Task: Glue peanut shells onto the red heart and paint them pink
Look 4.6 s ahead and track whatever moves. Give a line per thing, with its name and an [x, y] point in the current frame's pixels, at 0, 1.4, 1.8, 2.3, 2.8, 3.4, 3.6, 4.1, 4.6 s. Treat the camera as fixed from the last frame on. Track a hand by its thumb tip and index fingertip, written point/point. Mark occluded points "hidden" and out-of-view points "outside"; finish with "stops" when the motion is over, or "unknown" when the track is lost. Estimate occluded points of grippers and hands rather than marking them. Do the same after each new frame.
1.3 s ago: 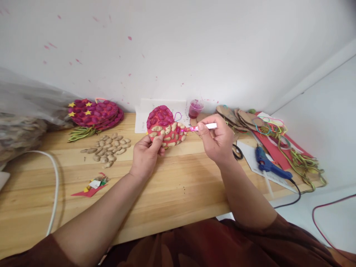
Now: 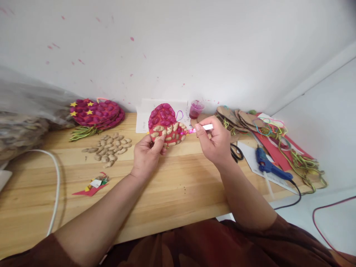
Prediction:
white-handled paintbrush: [197, 130] [202, 126] [199, 129] [202, 127] [206, 125] [205, 126] [200, 128] [198, 130] [201, 127]
right hand: [196, 126]/[198, 129] [203, 121]/[204, 125] [198, 125]/[200, 129] [202, 123]/[203, 126] [207, 119]/[207, 125] [205, 121]/[206, 126] [200, 124]/[201, 128] [197, 127]/[199, 130] [204, 123]/[204, 126]

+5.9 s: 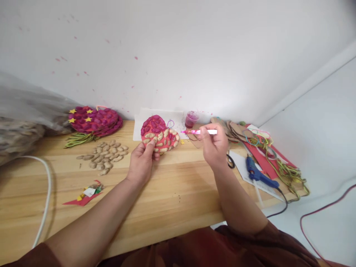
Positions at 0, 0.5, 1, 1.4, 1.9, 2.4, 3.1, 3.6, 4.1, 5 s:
white-handled paintbrush: [199, 132] [197, 114] [197, 114] [198, 114] [202, 114] [197, 139] [197, 140] [197, 141] stops
right hand: [203, 128]/[202, 130] [195, 110]/[198, 113] [195, 111]/[197, 114] [196, 111]/[198, 114] [203, 109]/[205, 113] [200, 134]/[200, 139] [199, 137]/[198, 139] [198, 139]/[197, 140] [198, 140]/[198, 142] [196, 141]/[197, 142]

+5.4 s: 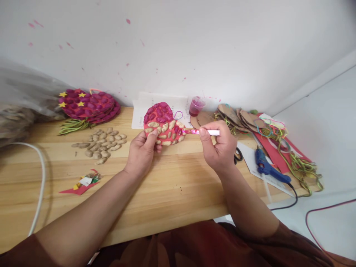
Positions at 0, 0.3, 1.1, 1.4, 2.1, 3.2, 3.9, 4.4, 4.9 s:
right hand: [201, 131]/[202, 132] [199, 131]/[199, 132] [198, 134]/[197, 134] [200, 132]/[200, 133] [200, 133]/[199, 134] [195, 136]/[195, 137] [201, 131]/[201, 132] stops

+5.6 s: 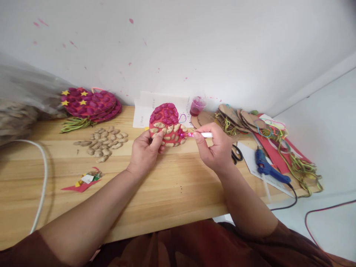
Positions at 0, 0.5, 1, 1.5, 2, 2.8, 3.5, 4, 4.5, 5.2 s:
white-handled paintbrush: [196, 135] [196, 135] [198, 133] [197, 134] [199, 134] [203, 129] [201, 101] [203, 100] [208, 97] [196, 139]
right hand: [196, 134]/[196, 135] [197, 134]/[197, 135] [199, 130]/[200, 133] [197, 133]/[198, 134] [200, 132]/[200, 134] [205, 127]/[205, 127] [199, 98]/[201, 102] [200, 97]/[203, 101] [209, 92]/[209, 96] [196, 137]/[196, 137]

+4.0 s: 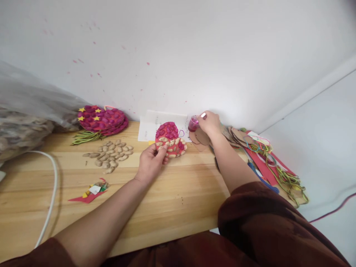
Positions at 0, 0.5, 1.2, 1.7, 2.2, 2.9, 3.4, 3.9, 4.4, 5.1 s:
white-handled paintbrush: [199, 119] [204, 117] [195, 152] [193, 152] [193, 155] [192, 158] [194, 156] [197, 155] [199, 153] [200, 153]
right hand: [197, 116]/[199, 119] [204, 113]/[205, 116] [195, 150]/[195, 151] [193, 151]/[194, 151] [191, 154]/[193, 154] [190, 157]/[191, 157] [193, 155]/[193, 156] [196, 155]/[195, 155] [200, 152]/[200, 152] [201, 151]/[200, 151]

